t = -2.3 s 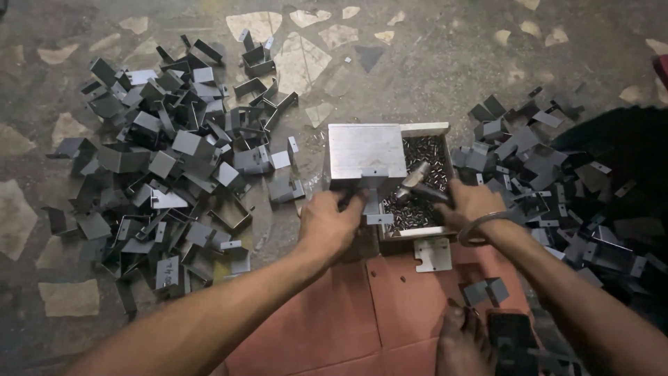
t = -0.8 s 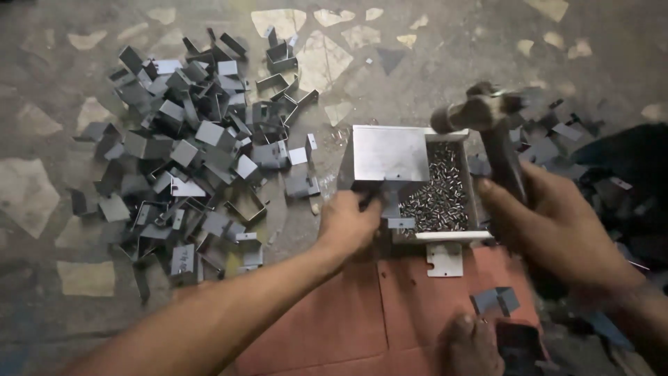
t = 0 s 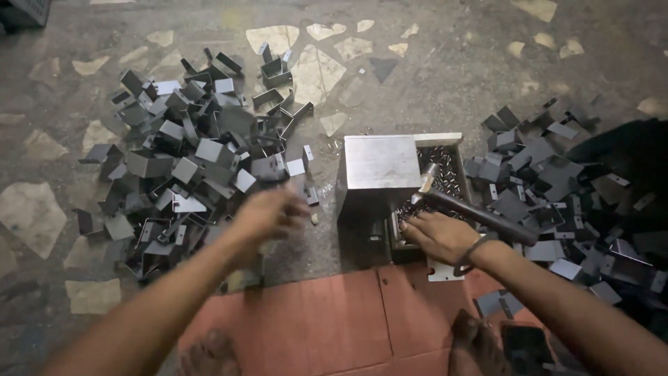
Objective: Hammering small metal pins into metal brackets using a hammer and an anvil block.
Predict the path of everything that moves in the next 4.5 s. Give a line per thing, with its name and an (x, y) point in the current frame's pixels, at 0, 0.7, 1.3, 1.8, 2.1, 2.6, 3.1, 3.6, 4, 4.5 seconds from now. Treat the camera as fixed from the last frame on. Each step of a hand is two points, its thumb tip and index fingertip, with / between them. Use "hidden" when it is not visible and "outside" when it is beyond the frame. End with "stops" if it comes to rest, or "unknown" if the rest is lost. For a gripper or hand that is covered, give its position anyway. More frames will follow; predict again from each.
grey metal bracket: hidden hidden hidden hidden hidden (596, 151) (541, 162) (404, 211) (392, 209) (391, 206)
small metal pin: hidden (433, 170) (386, 183) stops
left hand: (292, 188)/(303, 202) (377, 259)/(374, 269) (382, 271)/(376, 279) (380, 274)/(372, 280) (382, 278)/(373, 283) (391, 278)/(382, 285) (408, 264)/(399, 276) (376, 187)/(411, 200) (382, 204)/(380, 216) (381, 201)/(385, 226)
right hand: (408, 230)/(411, 231) (435, 182)/(433, 175) (391, 194)/(393, 173) (521, 198)/(528, 185) (511, 212)/(522, 195) (622, 141)/(606, 145) (562, 156)/(561, 156) (428, 241)/(417, 226) (410, 233)/(402, 220) (409, 230)/(399, 217)

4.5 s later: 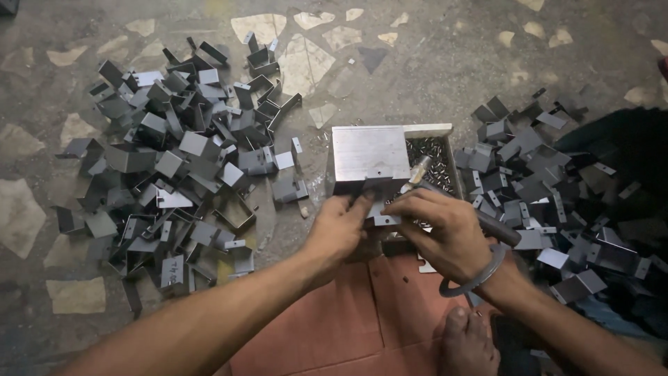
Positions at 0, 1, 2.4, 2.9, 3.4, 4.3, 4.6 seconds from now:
ball-peen hammer: (447, 196) (447, 196) (519, 137) hidden hidden (443, 194) (428, 183)
grey metal bracket: (381, 198) (382, 198) (381, 196) (384, 195) (382, 193) (377, 237) (365, 222)
small metal pin: (379, 174) (379, 174) (379, 174) (379, 174) (379, 174) (382, 212) hidden
left hand: (371, 193)/(375, 218) (370, 192)/(378, 215) (371, 189)/(376, 207) (374, 190)/(377, 207) (369, 192)/(368, 207) (370, 234)/(378, 234) (368, 219)/(359, 218)
right hand: (399, 222)/(389, 209) (399, 223)/(390, 209) (499, 195)/(495, 167) (446, 330)/(459, 306) (453, 313)/(460, 299) (456, 208)/(460, 192) (404, 239)/(396, 238)

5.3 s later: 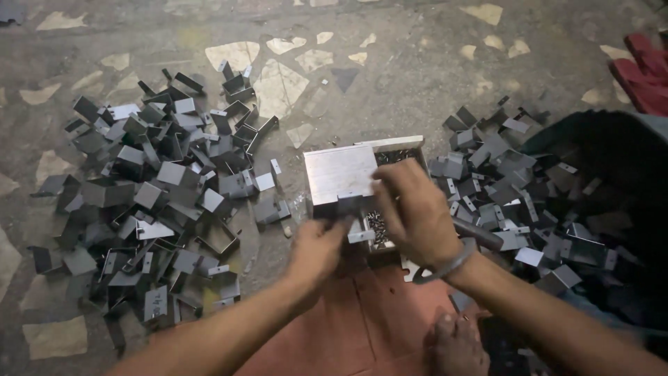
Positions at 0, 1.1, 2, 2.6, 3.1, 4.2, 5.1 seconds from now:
ball-peen hammer: (470, 231) (470, 231) (470, 231) (470, 231) (470, 231) (436, 160) (432, 175)
grey metal bracket: (356, 217) (361, 238) (350, 246) (343, 226) (344, 225) (345, 224) (338, 227)
left hand: (346, 219)/(356, 227) (353, 226)/(355, 245) (353, 237)/(358, 249) (350, 215)/(354, 233) (350, 215)/(354, 239) (348, 217)/(347, 220) (350, 214)/(344, 221)
right hand: (372, 198)/(368, 178) (409, 204)/(410, 196) (359, 205)/(346, 193) (364, 203)/(361, 188) (365, 202)/(362, 190) (435, 257)/(449, 246) (441, 326)/(451, 319)

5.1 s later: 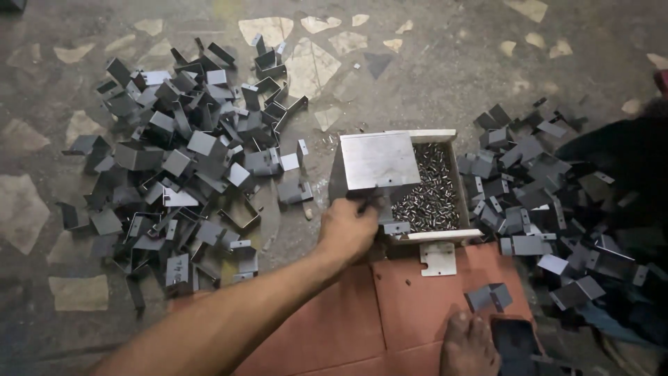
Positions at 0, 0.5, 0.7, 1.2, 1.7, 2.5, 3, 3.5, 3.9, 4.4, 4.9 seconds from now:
ball-peen hammer: (474, 173) (477, 185) (444, 189) (460, 211) stops
grey metal bracket: (390, 208) (384, 225) (320, 218) (290, 156) stops
grey metal bracket: hidden hidden hidden hidden hidden hidden hidden hidden hidden (522, 178) (498, 204)
small metal pin: (389, 182) (386, 200) hidden hidden hidden hidden hidden hidden hidden hidden hidden
small metal pin: hidden hidden hidden hidden (425, 213) (387, 186) (382, 188) (390, 185) stops
left hand: (381, 201)/(372, 208) (371, 221)/(376, 223) (315, 228)/(325, 224) (351, 274)/(344, 281) (365, 282)/(358, 278) (369, 291)/(363, 285) (368, 294)/(359, 288) (364, 297)/(350, 292) (362, 301)/(351, 290) (364, 301)/(353, 291) (406, 248)/(399, 267)
right hand: (455, 325)/(466, 318) (461, 197)/(466, 212) (455, 204)/(464, 194) (402, 223)/(407, 226) (430, 210)/(425, 208) (397, 193)/(396, 182) (393, 197)/(387, 187) (437, 187)/(438, 167) (504, 217)/(508, 201) (544, 174)/(545, 179) (509, 194)/(494, 191)

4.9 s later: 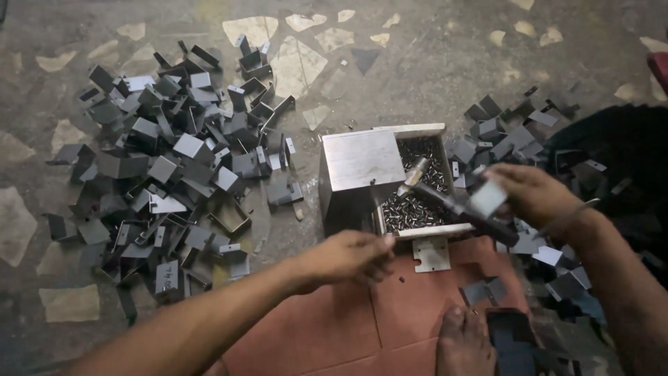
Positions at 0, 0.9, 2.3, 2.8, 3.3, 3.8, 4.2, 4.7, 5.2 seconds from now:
ball-peen hammer: (451, 204) (451, 204) (429, 196) (515, 112) (492, 148) (469, 182) (427, 181) (458, 189) (458, 189)
grey metal bracket: (486, 195) (384, 219) (378, 206) (377, 203) (381, 204) (384, 203) (380, 211) (377, 239) (370, 205)
left hand: (392, 245)/(388, 264) (375, 222)/(379, 217) (371, 203)/(364, 220) (366, 202)/(369, 230) (363, 215)/(365, 215) (365, 224)/(363, 223) (371, 217)/(372, 222) (367, 226)/(354, 258) (371, 203)/(378, 221)
right hand: (497, 184)/(481, 182) (398, 205)/(391, 190) (429, 209)/(442, 189) (486, 154)/(484, 169) (450, 312)/(459, 311) (451, 223)/(466, 236) (429, 193)/(445, 186) (386, 230)/(385, 212) (413, 201)/(401, 217)

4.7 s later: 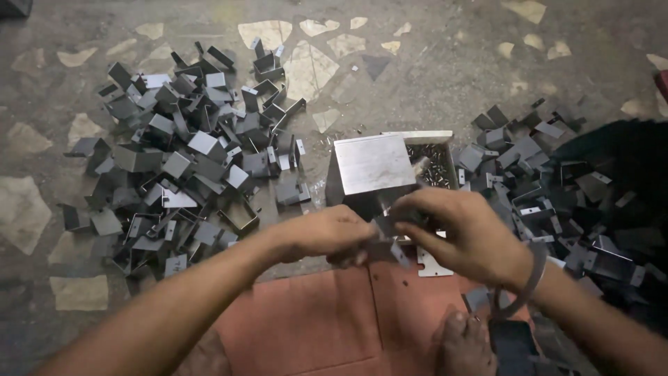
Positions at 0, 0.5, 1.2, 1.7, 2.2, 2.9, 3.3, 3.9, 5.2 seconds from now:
grey metal bracket: (388, 240) (383, 207) (381, 208) (381, 209) (378, 227) (381, 245) (380, 246) (386, 247) (380, 212)
small metal pin: hidden hidden hidden hidden (392, 172) (374, 184) stops
left hand: (379, 227)/(364, 258) (383, 205)/(389, 222) (370, 207)/(373, 225) (372, 208)/(375, 227) (369, 224)/(375, 236) (371, 237)/(380, 245) (370, 238)/(380, 249) (379, 241)/(387, 254) (363, 214)/(368, 224)
right hand: (400, 231)/(399, 214) (426, 204)/(412, 219) (397, 223)/(395, 221) (422, 201)/(422, 181) (408, 177)/(407, 167) (450, 296)/(454, 264) (454, 330)/(463, 312) (457, 330)/(468, 313) (383, 198)/(381, 180)

